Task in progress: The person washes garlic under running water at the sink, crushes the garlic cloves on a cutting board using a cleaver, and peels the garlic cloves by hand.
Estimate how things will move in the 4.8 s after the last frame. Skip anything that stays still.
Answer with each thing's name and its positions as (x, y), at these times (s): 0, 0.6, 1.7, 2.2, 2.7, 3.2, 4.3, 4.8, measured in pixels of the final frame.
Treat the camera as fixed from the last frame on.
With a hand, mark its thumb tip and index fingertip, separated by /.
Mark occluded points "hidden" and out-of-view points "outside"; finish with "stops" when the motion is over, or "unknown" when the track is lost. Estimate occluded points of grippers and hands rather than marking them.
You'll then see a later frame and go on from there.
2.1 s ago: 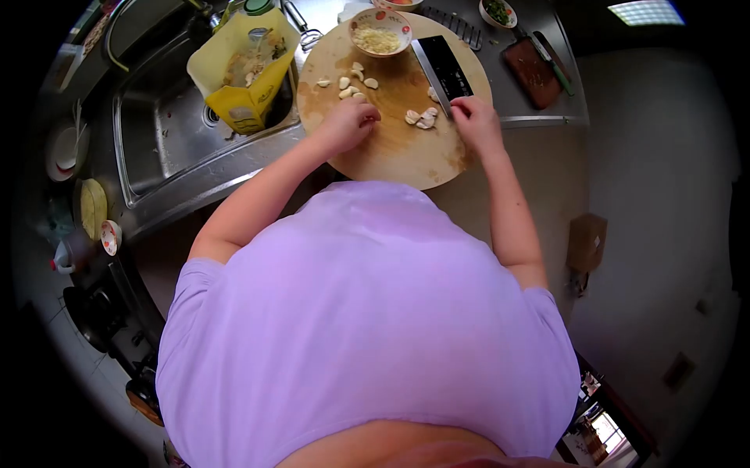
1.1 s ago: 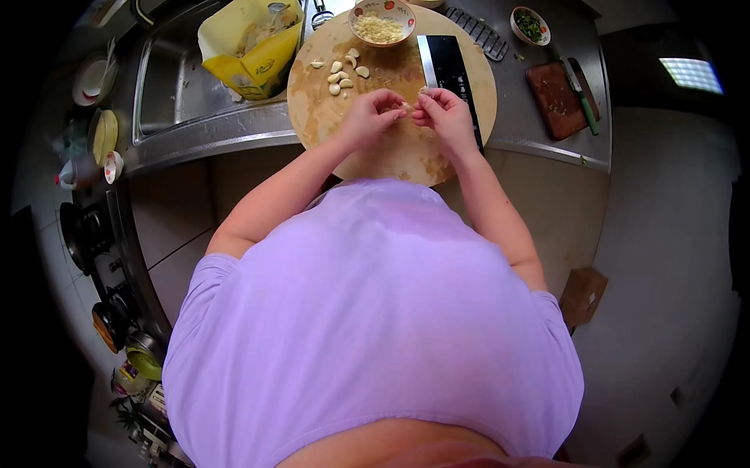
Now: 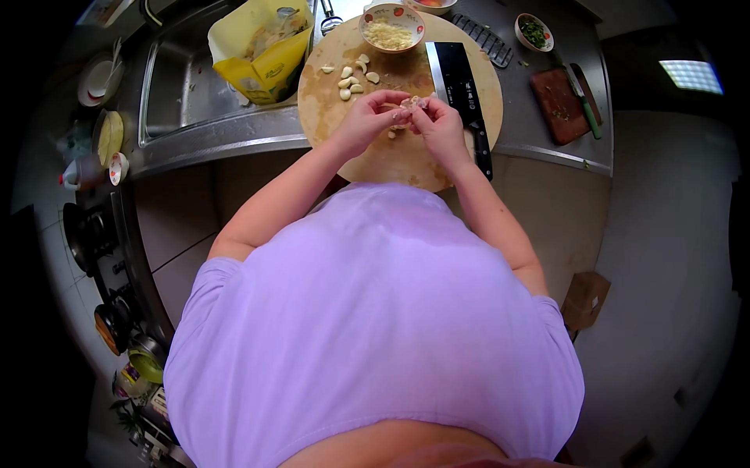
garlic clove: hidden (395, 122) (395, 122) (395, 122) (395, 122) (390, 120) (395, 108) (371, 99)
left hand: (404, 112)/(409, 97) (395, 108)/(399, 94) (386, 16)/(388, 13) (367, 80)/(375, 72) (356, 53)/(364, 43) (358, 96)/(359, 82) (388, 103)/(396, 98) (380, 107)/(390, 102)
right hand: (413, 107)/(410, 112) (425, 101)/(416, 109) (417, 120)/(426, 125) (409, 117)/(413, 109) (407, 90)/(405, 81) (391, 127)/(395, 117) (403, 109)/(402, 107) (413, 109)/(412, 109)

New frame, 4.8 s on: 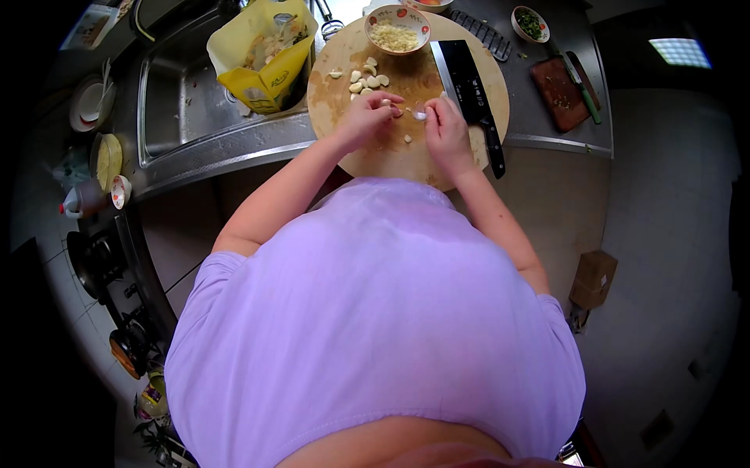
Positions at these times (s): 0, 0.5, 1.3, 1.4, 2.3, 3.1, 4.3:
garlic clove: hidden (418, 119) (415, 107) stops
left hand: (395, 110)/(404, 104) (396, 115)/(398, 107) (410, 114)/(414, 105) (410, 114)/(414, 104) (402, 100)/(415, 97) (404, 107)/(413, 104) (402, 109)/(409, 105)
right hand: (429, 111)/(428, 110) (424, 115)/(425, 112) (415, 112)/(413, 114) (414, 112)/(414, 115) (413, 107)/(412, 108) (415, 112)/(417, 116) (423, 108)/(421, 110)

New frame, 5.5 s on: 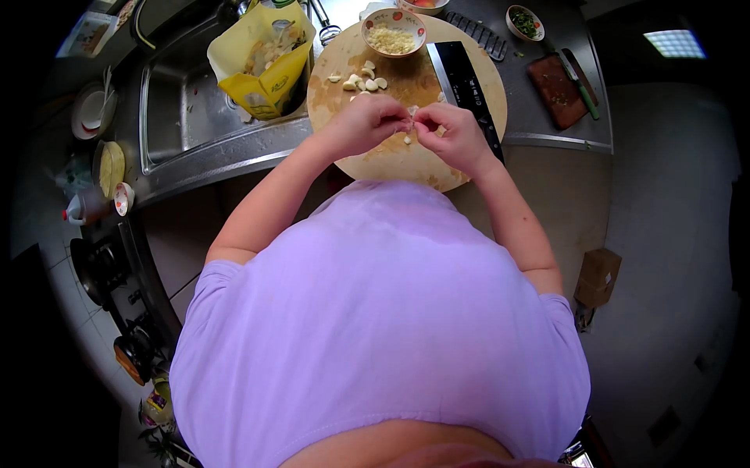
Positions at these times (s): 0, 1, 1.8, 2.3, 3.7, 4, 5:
black-handled cleaver: (459, 82) (459, 82) (459, 82) (459, 82) (461, 84) (465, 73) (465, 67)
garlic clove: (411, 116) (401, 117) (402, 123) (394, 121) hidden hidden hidden
garlic clove: hidden hidden hidden hidden (442, 99) (441, 103) (438, 118)
left hand: (405, 127)/(403, 120) (393, 120)/(398, 114) (397, 131)/(397, 126) (390, 130)/(390, 123) (382, 111)/(393, 101) (445, 113)/(445, 100) (437, 110)/(435, 105)
right hand: (419, 124)/(418, 121) (414, 115)/(409, 115) (409, 125)/(404, 127) (396, 119)/(398, 122) (477, 127)/(491, 106) (503, 123)/(507, 102) (448, 109)/(443, 110)

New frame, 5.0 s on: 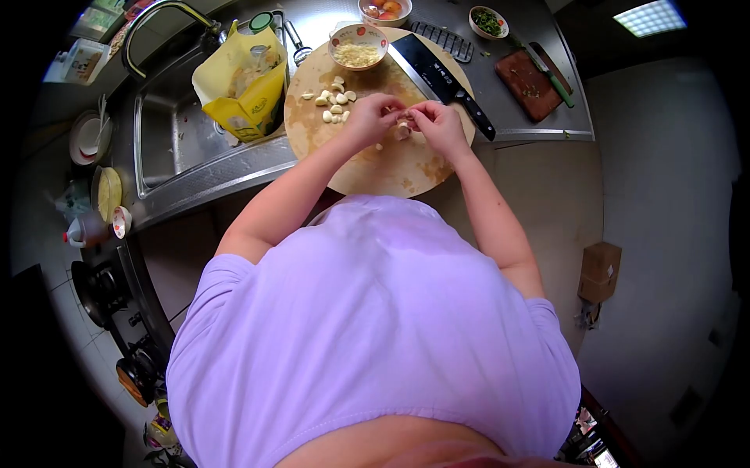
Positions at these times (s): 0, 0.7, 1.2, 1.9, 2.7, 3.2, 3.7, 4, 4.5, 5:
garlic clove: (404, 122) (381, 110) (380, 112) (370, 110) (377, 111) (373, 115) (371, 113) (361, 107) (368, 112) hidden
left hand: (402, 114)/(401, 109) (376, 109)/(377, 99) (372, 107)/(375, 98) (370, 110)/(383, 95) (372, 113)/(381, 107) (367, 107)/(368, 110) (374, 111)/(378, 108) (374, 110)/(377, 104) (369, 115)/(371, 109) (354, 115)/(357, 108)
right hand: (413, 112)/(408, 113) (393, 107)/(391, 108) (386, 108)/(385, 108) (380, 110)/(382, 106) (388, 108)/(391, 110) (387, 109)/(387, 106) (383, 104)/(381, 102) (380, 106)/(379, 103) (369, 111)/(376, 106) (359, 77)/(363, 72)

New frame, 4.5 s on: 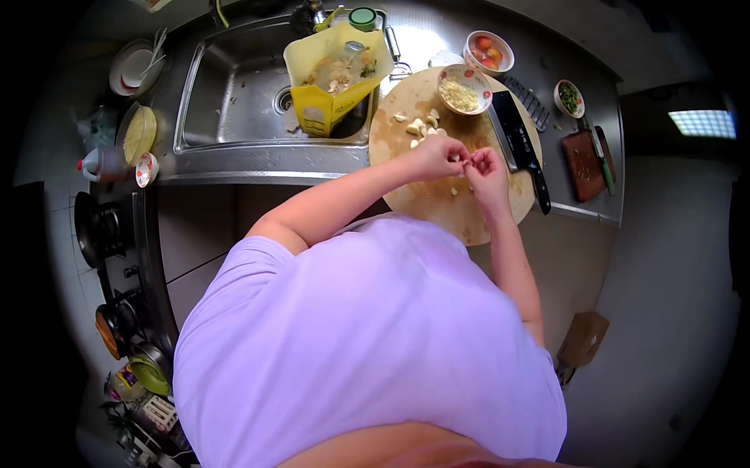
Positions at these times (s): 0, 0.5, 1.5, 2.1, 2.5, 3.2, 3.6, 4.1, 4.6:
garlic clove: hidden (477, 185) (477, 185) (487, 180) (467, 164) (453, 159) (444, 155) (446, 145) (440, 142)
left hand: (463, 165)/(465, 160) (446, 158)/(450, 152) (441, 166)/(451, 158) (445, 111)/(455, 107) (323, 55)/(330, 38) (444, 167)/(452, 153) (436, 158)/(445, 145) (438, 150)/(446, 143) (439, 149)/(448, 138)
right hand: (464, 162)/(473, 161) (468, 127)/(474, 125) (482, 163)/(486, 154) (487, 182)/(486, 176) (473, 167)/(468, 160) (454, 161)/(450, 159) (445, 155)/(443, 154) (450, 143)/(453, 150) (444, 149)/(445, 149)

